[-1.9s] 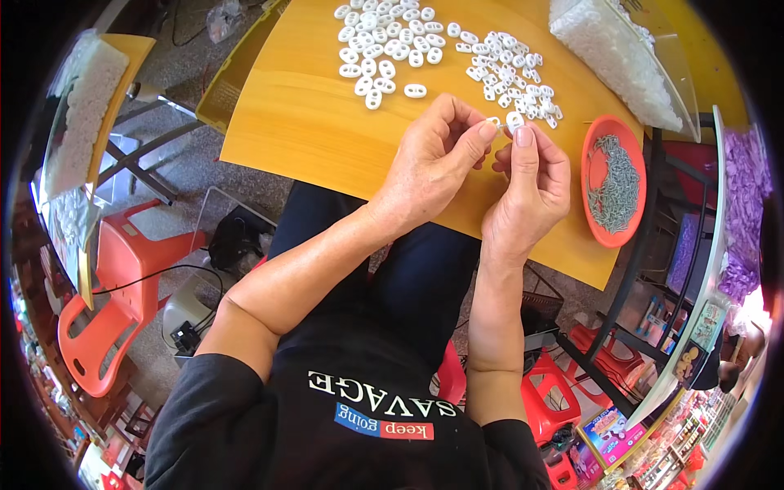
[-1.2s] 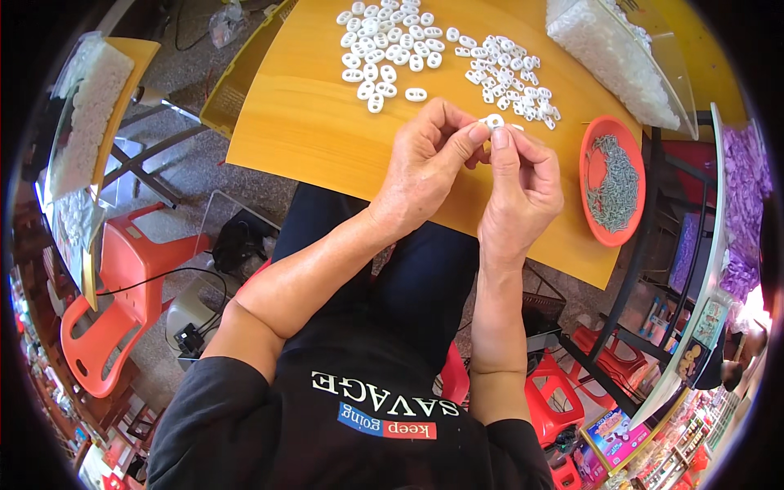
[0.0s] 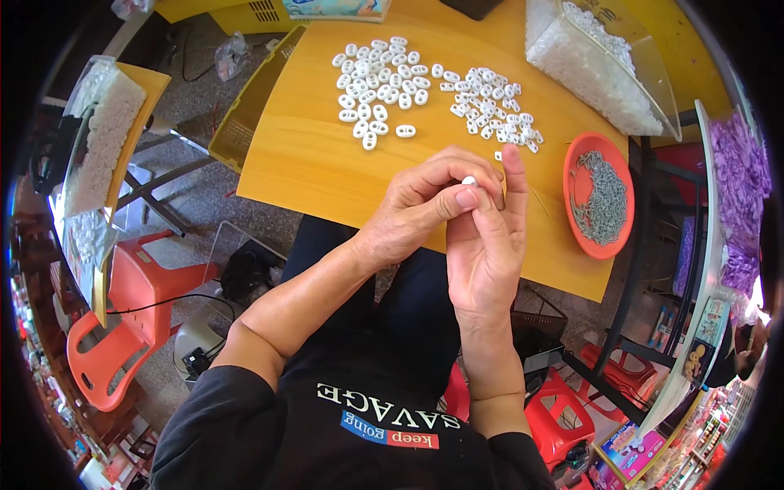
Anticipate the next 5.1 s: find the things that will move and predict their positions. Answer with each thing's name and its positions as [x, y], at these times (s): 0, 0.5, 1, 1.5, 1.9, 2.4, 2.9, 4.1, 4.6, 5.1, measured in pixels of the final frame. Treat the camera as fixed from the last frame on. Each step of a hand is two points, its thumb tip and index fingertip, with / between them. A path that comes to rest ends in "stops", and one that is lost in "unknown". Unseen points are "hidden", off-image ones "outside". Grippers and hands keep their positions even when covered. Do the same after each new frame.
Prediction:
white plastic cord-lock insert: [447, 87] [447, 87] [447, 87] [458, 113] [467, 137] [479, 170] [512, 171] [491, 194] stops
left hand: [470, 193]/[491, 192] [253, 61]/[249, 50] [342, 71]/[341, 39] [435, 144]/[445, 132] [421, 137]/[432, 120] [470, 171]/[478, 158] [487, 182]/[507, 174] [487, 197]/[486, 186] stops
right hand: [486, 198]/[506, 150] [543, 125]/[540, 117] [467, 77]/[472, 75] [445, 88]/[450, 84] [448, 100]/[446, 95] [502, 178]/[485, 166] [521, 184]/[508, 178] [581, 202]/[586, 201] [582, 194]/[586, 194] [583, 191]/[585, 188]

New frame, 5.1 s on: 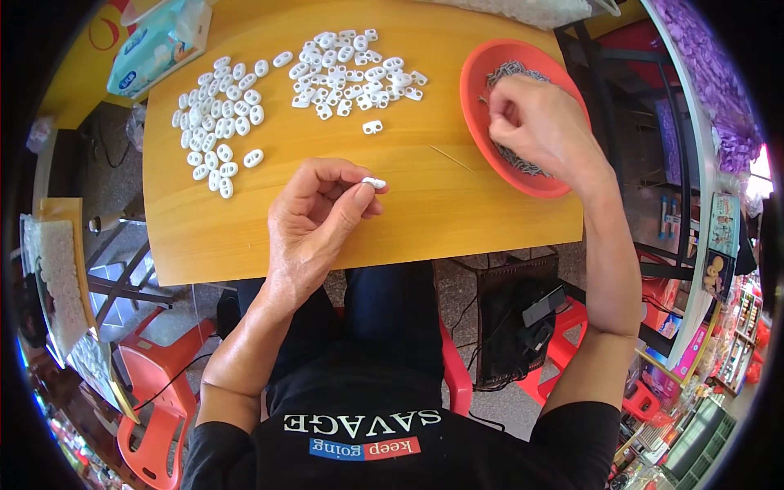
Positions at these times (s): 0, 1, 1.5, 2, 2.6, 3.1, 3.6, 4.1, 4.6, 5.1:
white plastic cord-lock insert: [374, 183] [364, 167] [367, 168] [369, 169] [372, 171] [373, 167] [374, 164] [370, 156] [354, 151] [351, 159]
small metal spring: hidden [375, 161] [379, 161] [384, 162] [383, 161] [383, 160] [382, 157] [382, 154] [364, 146] [360, 154]
white oval cord-lock shell: hidden hidden hidden hidden hidden hidden hidden [404, 78] [398, 93] [374, 126]
left hand: [365, 190]/[363, 178] [356, 174]/[358, 161] [361, 172]/[365, 166] unknown
right hand: [508, 116]/[510, 111] [390, 160]/[382, 151] [381, 166]/[376, 157] [397, 160]/[398, 140] [382, 169]/[389, 169] [397, 154]/[401, 148] [380, 163]/[384, 163] [424, 76]/[421, 64] [408, 94]/[394, 77] [387, 127]/[367, 113]

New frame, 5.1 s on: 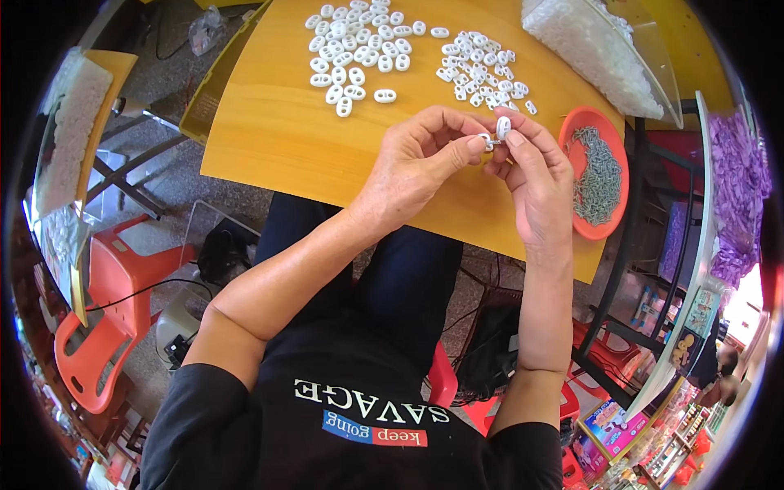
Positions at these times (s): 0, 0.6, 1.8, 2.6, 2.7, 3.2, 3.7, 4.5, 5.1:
white oval cord-lock shell: [503, 127] [505, 132] [504, 131] [494, 136] [495, 136] [507, 133] [499, 144] [493, 161] [258, 1]
left hand: [483, 139]/[484, 135] [483, 136]/[478, 136] [481, 140]/[474, 140] [487, 142]/[483, 142] [487, 143]/[483, 142] [496, 143]/[490, 149] [487, 154]/[479, 161] [493, 177]/[512, 164] [265, 11]/outside
right hand: [515, 134]/[500, 114] [511, 141]/[506, 119] [508, 139]/[509, 118] [502, 144]/[502, 126] [503, 144]/[502, 127] [517, 142]/[512, 121] [505, 154]/[502, 135] [509, 167]/[519, 111] [534, 137]/[528, 109]

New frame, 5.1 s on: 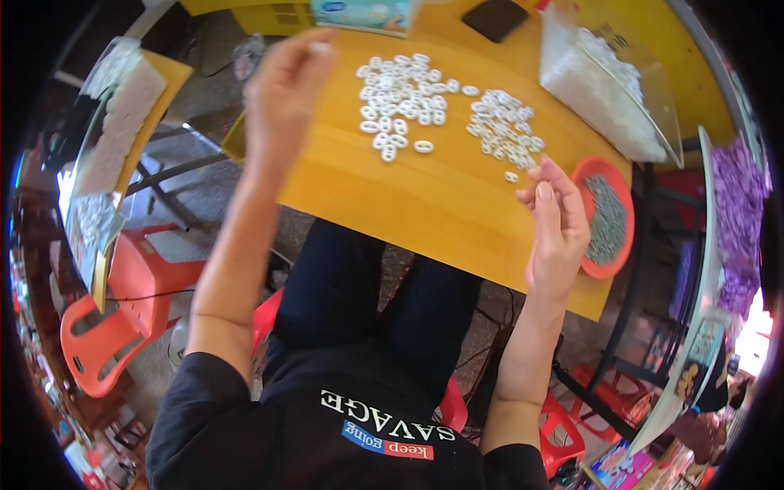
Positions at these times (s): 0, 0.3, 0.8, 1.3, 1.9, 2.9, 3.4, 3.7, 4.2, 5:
white plastic cord-lock insert: hidden hidden [533, 146] [522, 167] [498, 187] [484, 206] stops
left hand: [326, 58]/[328, 40] [280, 59]/[269, 33] [493, 212]/[505, 194] [485, 187]/[495, 178] [491, 194]/[490, 188] [481, 206]/[482, 199] [482, 209]/[483, 202] unknown
right hand: [545, 186]/[541, 161] [567, 161]/[568, 154] [541, 152]/[542, 144] [532, 171]/[525, 166] [503, 195]/[502, 181] [508, 223]/[514, 220] [584, 225]/[586, 219] [583, 216]/[586, 214] [589, 208]/[594, 210] [586, 206]/[588, 211]

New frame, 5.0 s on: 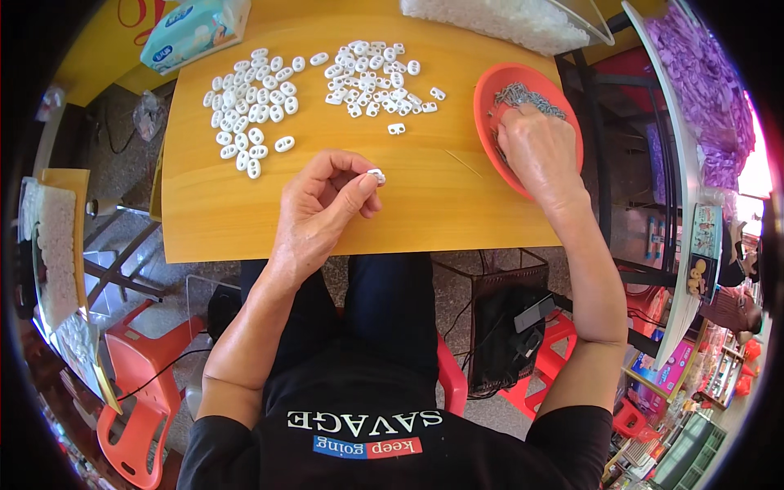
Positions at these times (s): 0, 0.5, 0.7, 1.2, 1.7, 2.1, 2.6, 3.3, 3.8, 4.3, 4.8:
white plastic cord-lock insert: [376, 176] [378, 174] [377, 173] [376, 170] [373, 161] [373, 161] [375, 162] [373, 159] [353, 149] [366, 155] [372, 159]
small metal spring: hidden hidden hidden hidden [393, 150] [387, 156] [385, 157] [382, 157] [363, 142] [376, 150] [380, 159]
right hand: [512, 123]/[517, 128] [517, 123]/[518, 120] [519, 124]/[523, 121] [529, 113]/[532, 111] [408, 145]/[404, 134] [395, 154]/[392, 149] [393, 154]/[395, 151] [391, 151]/[388, 143] [421, 132]/[417, 125] [390, 148]/[384, 134] [392, 158]/[397, 151]

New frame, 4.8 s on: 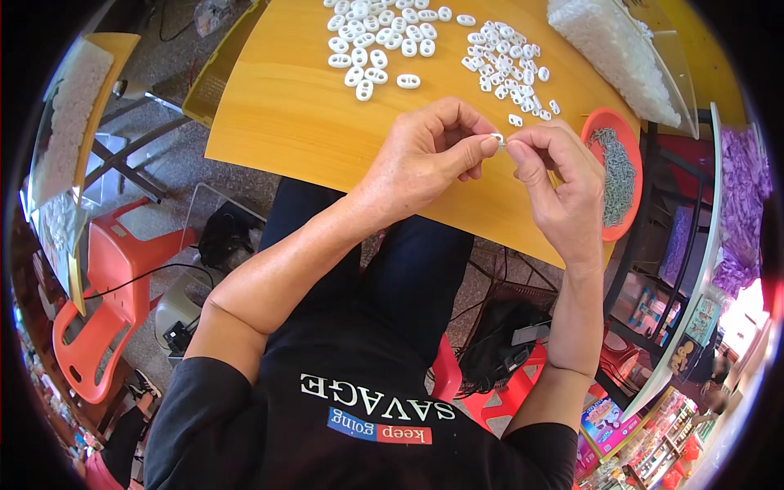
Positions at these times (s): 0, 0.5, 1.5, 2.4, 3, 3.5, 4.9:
white oval cord-lock shell: [543, 73] [543, 73] [543, 73] [543, 73] [532, 92] [520, 114] [506, 127]
right hand: [516, 147]/[524, 143] [510, 144]/[510, 142] [509, 150]/[517, 150] [511, 145]/[514, 146] [548, 71]/[550, 67] [535, 118]/[529, 104] [509, 136]/[514, 118]

